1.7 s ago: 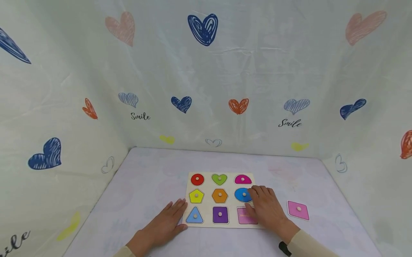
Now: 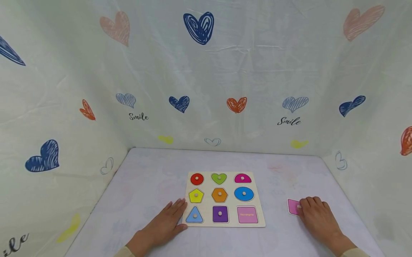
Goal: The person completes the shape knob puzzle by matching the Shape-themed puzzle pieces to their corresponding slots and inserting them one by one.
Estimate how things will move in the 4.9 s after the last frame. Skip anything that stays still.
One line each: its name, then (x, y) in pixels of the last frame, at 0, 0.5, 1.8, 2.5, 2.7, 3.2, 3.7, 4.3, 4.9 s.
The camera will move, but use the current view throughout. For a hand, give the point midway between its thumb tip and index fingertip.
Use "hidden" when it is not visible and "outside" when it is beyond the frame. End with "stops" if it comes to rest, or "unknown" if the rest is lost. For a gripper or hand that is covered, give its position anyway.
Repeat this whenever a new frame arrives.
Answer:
pink rectangle puzzle piece: (299, 208) (299, 208) (278, 206) (251, 211) (248, 213) stops
right hand: (301, 208) (301, 209) (281, 207) (254, 213) (250, 214) stops

